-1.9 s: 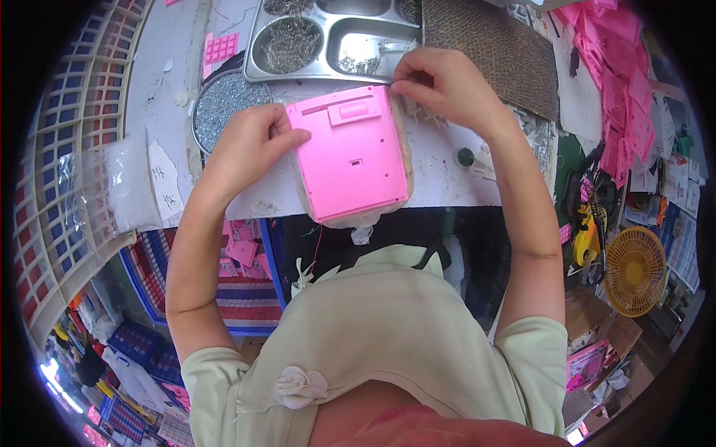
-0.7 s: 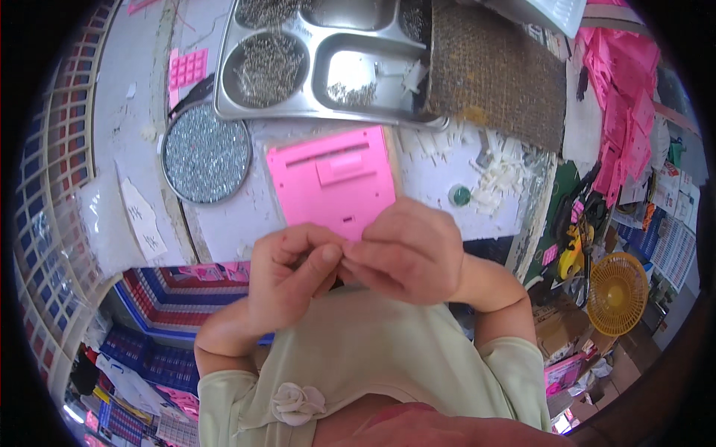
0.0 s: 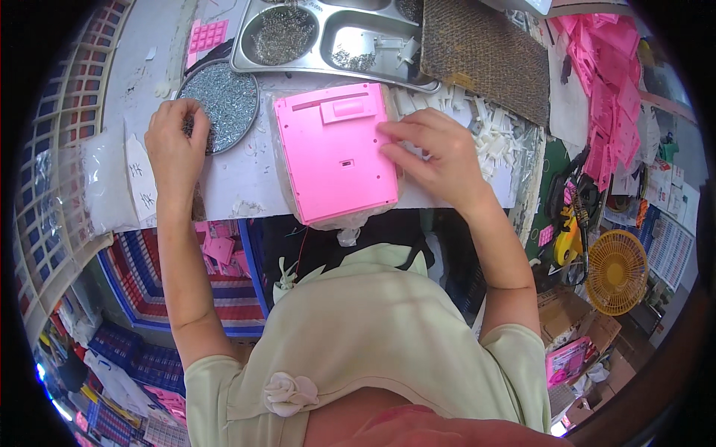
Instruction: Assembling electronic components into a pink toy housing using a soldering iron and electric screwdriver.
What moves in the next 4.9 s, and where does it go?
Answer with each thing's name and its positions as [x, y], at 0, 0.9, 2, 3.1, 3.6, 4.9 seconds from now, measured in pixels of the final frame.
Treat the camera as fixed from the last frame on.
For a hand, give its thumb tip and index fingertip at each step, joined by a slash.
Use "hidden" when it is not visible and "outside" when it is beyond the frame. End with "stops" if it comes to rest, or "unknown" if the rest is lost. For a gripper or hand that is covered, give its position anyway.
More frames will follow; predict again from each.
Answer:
gray electric screwdriver: hidden hidden hidden [563, 264] [563, 272] [550, 228]
left hand: [196, 110]/[195, 107] [226, 116]/[219, 113] [299, 164]/[291, 157] [373, 222]/[371, 216] [377, 231]/[384, 221] [356, 173]/[344, 167]
right hand: [391, 145]/[388, 131] [392, 175]/[394, 168] unknown

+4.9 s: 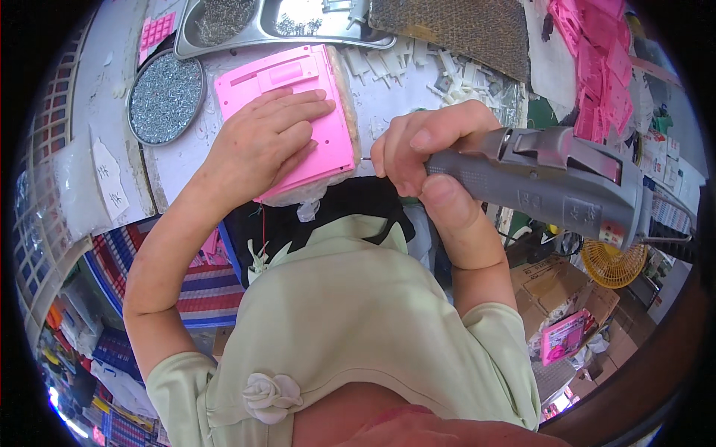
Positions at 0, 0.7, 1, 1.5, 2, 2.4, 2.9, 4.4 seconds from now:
gray electric screwdriver: [526, 179] [478, 228] [494, 203] [489, 134] [432, 119] outside outside outside
left hand: [308, 142]/[292, 137] [310, 135]/[304, 124] [313, 133]/[304, 127] [307, 134]/[295, 128] [306, 137]/[300, 128] [311, 139]/[297, 134] [306, 139]/[298, 126] [197, 101]/[182, 93]
right hand: [431, 201]/[419, 136] [362, 209]/[374, 181] [355, 199]/[366, 184] [333, 148]/[354, 124] [292, 130]/[323, 109] [298, 17]/[325, 9] [384, 6]/outside [159, 54]/[168, 18]

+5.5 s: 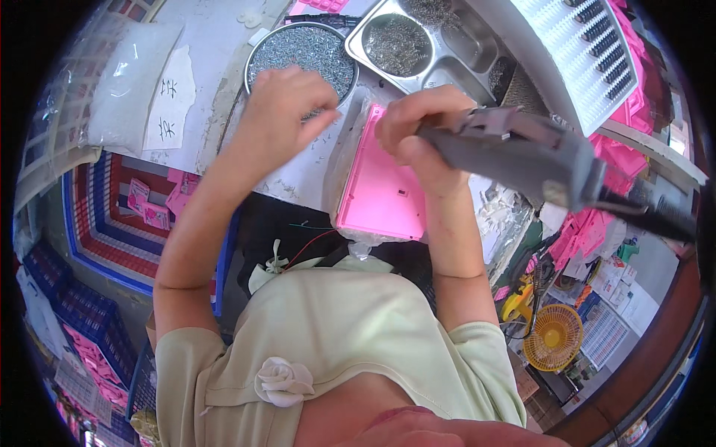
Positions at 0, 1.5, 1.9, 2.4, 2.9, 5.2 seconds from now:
gray electric screwdriver: [509, 154] [469, 249] [506, 290] [488, 306] [424, 323] [544, 256]
left hand: [334, 118]/[326, 110] [310, 177]/[293, 182] [341, 204]/[339, 198] [339, 218]/[345, 204] [307, 173]/[328, 155] [417, 151]/[437, 130]
right hand: [403, 146]/[408, 112] [355, 228]/[369, 214] [389, 276]/[386, 238] [394, 294]/[394, 262] [347, 281]/[351, 268] [495, 249]/[500, 213]

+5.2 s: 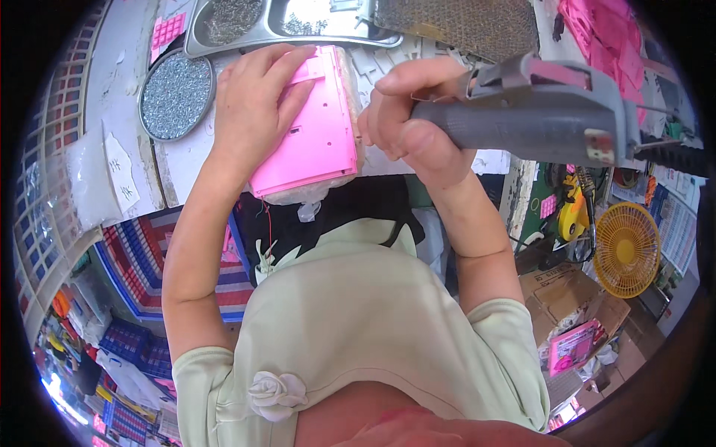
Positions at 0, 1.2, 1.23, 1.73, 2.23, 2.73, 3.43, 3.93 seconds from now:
closed pink toy housing: [304, 123] [174, 265] [183, 272] [210, 266] hidden hidden hidden hidden
gray electric screwdriver: [526, 117] outside outside outside outside hidden hidden hidden
open pink toy housing with circuit board: hidden hidden hidden hidden hidden [196, 47] [286, 123] [283, 121]
left hand: [306, 84]/[310, 51] [162, 245]/[147, 239] [164, 254]/[153, 249] [211, 230]/[215, 238] unknown
right hand: [396, 135]/[375, 83] outside outside outside outside [312, 24]/[261, 31] [338, 114]/[361, 100] [330, 204]/[314, 162]

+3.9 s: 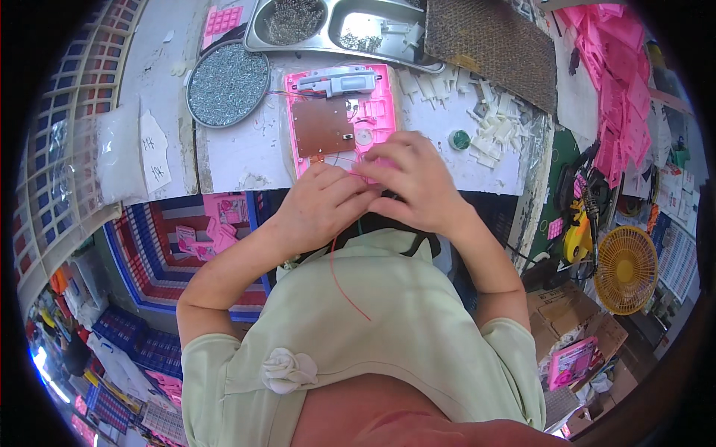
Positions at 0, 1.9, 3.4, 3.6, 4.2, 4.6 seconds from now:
white plastic latch piece: hidden hidden [445, 108] [458, 109] [419, 23] [408, 26]
small metal spring: hidden hidden hidden hidden [371, 10] [353, 10]
left hand: [362, 207]/[370, 194] [313, 200]/[310, 191] [338, 24]/[341, 20] [344, 20]/[349, 13] [360, 17]/[366, 6] [347, 4]/[348, 10]

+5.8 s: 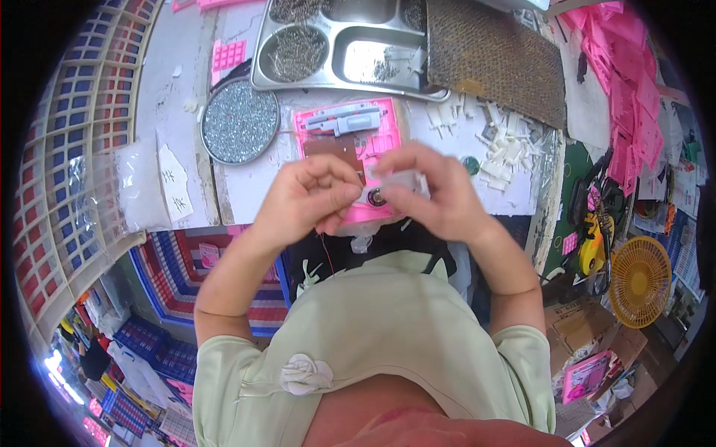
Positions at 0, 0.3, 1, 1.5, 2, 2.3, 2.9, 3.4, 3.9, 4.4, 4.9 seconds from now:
white plastic latch piece: [403, 181] [419, 234] [419, 243] [475, 195] [447, 177] [394, 171] [376, 172] [381, 171] [381, 171] hidden hidden
small metal spring: [362, 188] [371, 232] [390, 218] [377, 196] [364, 176] [357, 165] [361, 173] [360, 173] [365, 170] hidden hidden
small gray and yellowish component: hidden hidden hidden hidden hidden hidden hidden hidden [485, 136] [454, 156] [493, 165]
left hand: [354, 183]/[353, 182] [361, 228]/[367, 233] [378, 209]/[390, 217] [382, 157]/[376, 147] [370, 165]/[370, 158] [348, 169]/[351, 165] [353, 174]/[356, 170] [351, 177]/[352, 173] [360, 177]/[361, 166] [457, 154]/[454, 148] [486, 148]/[486, 143]
right hand: [384, 187]/[374, 165] [386, 242]/[383, 228] [406, 252]/[389, 225] [493, 209]/[459, 187] [447, 191]/[449, 171] [411, 178]/[406, 161] [387, 177]/[384, 162] [472, 153]/[473, 140] [474, 142]/[487, 124] [454, 178]/[459, 151] [493, 177]/[491, 155]

